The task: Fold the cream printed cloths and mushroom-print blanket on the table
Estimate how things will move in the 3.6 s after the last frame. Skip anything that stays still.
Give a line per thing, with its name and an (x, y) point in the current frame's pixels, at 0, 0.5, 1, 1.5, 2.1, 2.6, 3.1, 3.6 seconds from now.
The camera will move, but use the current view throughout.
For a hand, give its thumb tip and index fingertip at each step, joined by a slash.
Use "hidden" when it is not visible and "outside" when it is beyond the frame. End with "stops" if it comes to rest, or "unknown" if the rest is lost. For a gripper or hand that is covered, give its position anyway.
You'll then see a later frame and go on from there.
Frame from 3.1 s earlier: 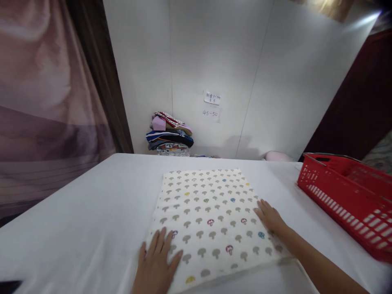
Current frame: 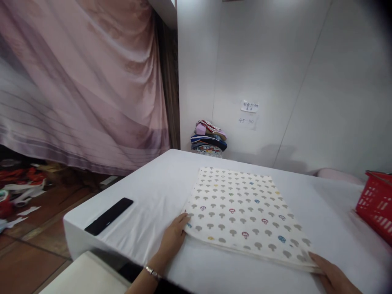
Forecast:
cream mushroom-print blanket: (241, 211) (238, 209) (237, 210) (234, 225) (229, 207) (227, 202) stops
left hand: (181, 230)/(190, 218) (181, 227)/(188, 220) (178, 229)/(185, 226) (163, 245)/(172, 235) (196, 181)/(196, 183) (197, 177)/(196, 182) (196, 180)/(193, 181) (195, 180)/(193, 182)

